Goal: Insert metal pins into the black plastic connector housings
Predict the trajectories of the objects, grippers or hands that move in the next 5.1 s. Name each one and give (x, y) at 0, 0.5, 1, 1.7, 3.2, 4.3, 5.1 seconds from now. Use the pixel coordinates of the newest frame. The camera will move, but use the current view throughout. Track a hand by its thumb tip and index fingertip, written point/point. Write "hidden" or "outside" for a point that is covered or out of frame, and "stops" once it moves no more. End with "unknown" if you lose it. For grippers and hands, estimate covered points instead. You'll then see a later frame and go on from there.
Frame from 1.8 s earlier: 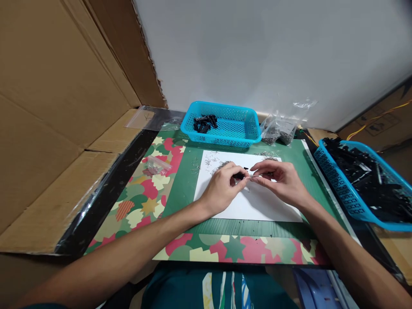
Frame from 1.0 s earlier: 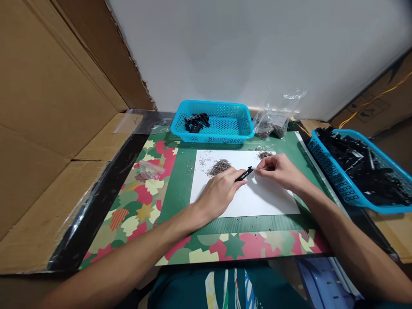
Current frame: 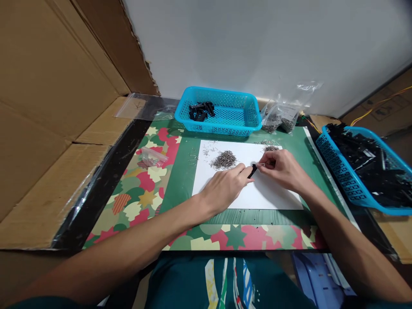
black plastic connector housing: (252, 172) (251, 171) (251, 170) (251, 170) (240, 153) (232, 144) (227, 139)
thin metal rod tool: hidden hidden hidden (267, 153) hidden hidden (238, 176)
left hand: (252, 181)/(252, 171) (252, 179)/(252, 171) (251, 178)/(253, 169) (251, 179)/(251, 171) (241, 160)/(243, 150) (233, 153)/(238, 156) (228, 150)/(234, 152)
right hand: (258, 166)/(262, 171) (257, 164)/(259, 171) (272, 142)/(261, 156) (255, 160)/(258, 166) (263, 156)/(262, 164) (263, 157)/(263, 160) (241, 168)/(240, 171)

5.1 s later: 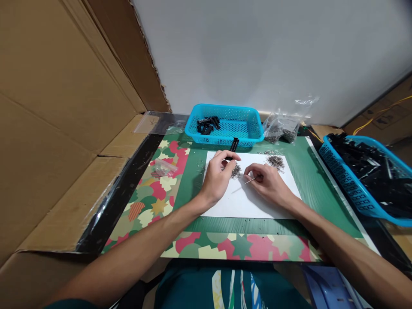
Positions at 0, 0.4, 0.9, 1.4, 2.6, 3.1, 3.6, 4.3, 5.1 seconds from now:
black plastic connector housing: (232, 149) (253, 163) (245, 160) (246, 160) (254, 164) (256, 165) (259, 167) (251, 173) (250, 178)
thin metal rod tool: (243, 185) (254, 181) (271, 176) (267, 178) (265, 191) (269, 195) (270, 195) (272, 181) (264, 160)
left hand: (234, 160)/(240, 161) (259, 170)/(255, 175) (256, 169)/(249, 172) (253, 170)/(251, 172) (256, 175)/(256, 160) (258, 178)/(256, 163) (258, 176)/(260, 169) (256, 176)/(253, 164) (247, 181)/(249, 176)
right hand: (247, 176)/(245, 179) (257, 173)/(256, 175) (256, 171)/(253, 170) (256, 173)/(255, 174) (260, 176)/(257, 182) (262, 178)/(256, 184) (260, 177)/(251, 180) (263, 172)/(256, 175) (258, 163)/(258, 173)

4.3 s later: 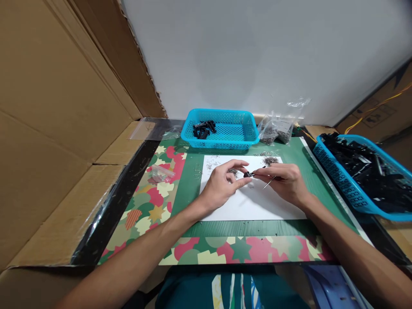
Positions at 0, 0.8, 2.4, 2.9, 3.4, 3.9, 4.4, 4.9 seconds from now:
black plastic connector housing: (248, 175) (248, 180) (249, 155) (353, 155) hidden hidden hidden hidden
thin metal rod tool: (268, 183) (261, 163) (278, 144) (258, 151) (270, 148) (282, 144) (271, 156) (244, 188)
left hand: (253, 178)/(250, 166) (245, 184)/(247, 179) (245, 162)/(244, 157) (363, 164)/(363, 158) (327, 133)/(331, 132) (213, 127)/(212, 124) (217, 114)/(215, 116) (236, 163)/(231, 165)
right hand: (259, 174)/(254, 177) (254, 166)/(255, 175) (271, 148)/(273, 161) (249, 160)/(257, 166) unknown

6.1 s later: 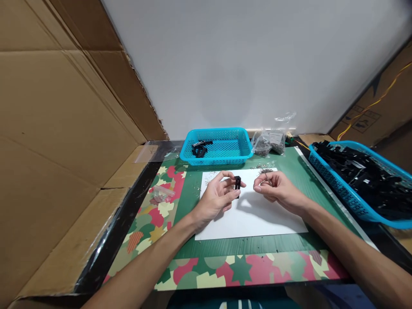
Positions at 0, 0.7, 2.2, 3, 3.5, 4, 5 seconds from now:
black plastic connector housing: (238, 183) (241, 186) (249, 197) (253, 198) (250, 199) (250, 197) (248, 193)
left hand: (242, 187)/(235, 180) (242, 187)/(239, 185) (252, 203)/(253, 211) (251, 199)/(253, 212) (250, 196)/(255, 210) (248, 194)/(252, 205) (245, 195)/(247, 201)
right hand: (253, 191)/(255, 190) (251, 194)/(252, 195) (257, 192)/(262, 195) (260, 196)/(262, 201) (257, 196)/(262, 200) (264, 170)/(260, 182) (253, 186)/(255, 188)

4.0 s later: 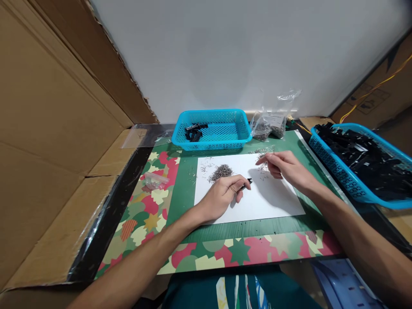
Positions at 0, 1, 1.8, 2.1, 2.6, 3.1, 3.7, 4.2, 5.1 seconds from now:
black plastic connector housing: (247, 183) (245, 179) (244, 179) (243, 174) (222, 154) (223, 153) (220, 152) (221, 155) (229, 163)
left hand: (246, 180)/(250, 191) (243, 181)/(245, 187) (243, 175)/(244, 183) (241, 175)/(242, 180) (224, 160)/(220, 164) (224, 160)/(223, 164) (224, 160)/(224, 163) (232, 168)/(233, 170) (235, 177)/(237, 178)
right hand: (262, 155)/(257, 168) (251, 171)/(252, 174) (249, 173)/(251, 174) (256, 159)/(257, 162) (262, 175)/(261, 177) (258, 175)/(257, 178) (238, 171)/(235, 175) (241, 168)/(244, 173) (241, 172)/(239, 173)

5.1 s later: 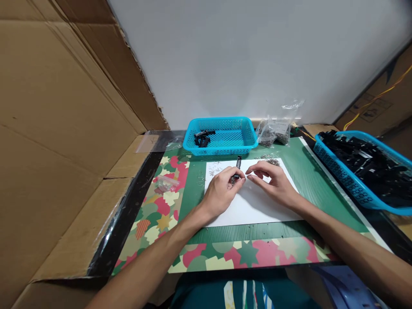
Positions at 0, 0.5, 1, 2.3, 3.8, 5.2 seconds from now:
black plastic connector housing: (238, 167) (241, 167) (244, 166) (249, 171) (255, 185) (251, 190)
thin metal rod tool: hidden hidden hidden (261, 192) (270, 171) (260, 172)
left hand: (244, 179)/(245, 181) (246, 181)/(247, 183) (248, 177)/(241, 158) (254, 184)/(254, 171) (249, 189)/(250, 182) (251, 193)/(250, 193)
right hand: (250, 175)/(248, 176) (252, 179)/(250, 181) (258, 174)/(254, 175) (257, 184)/(253, 188) (269, 162)/(260, 169) (255, 183)/(254, 187)

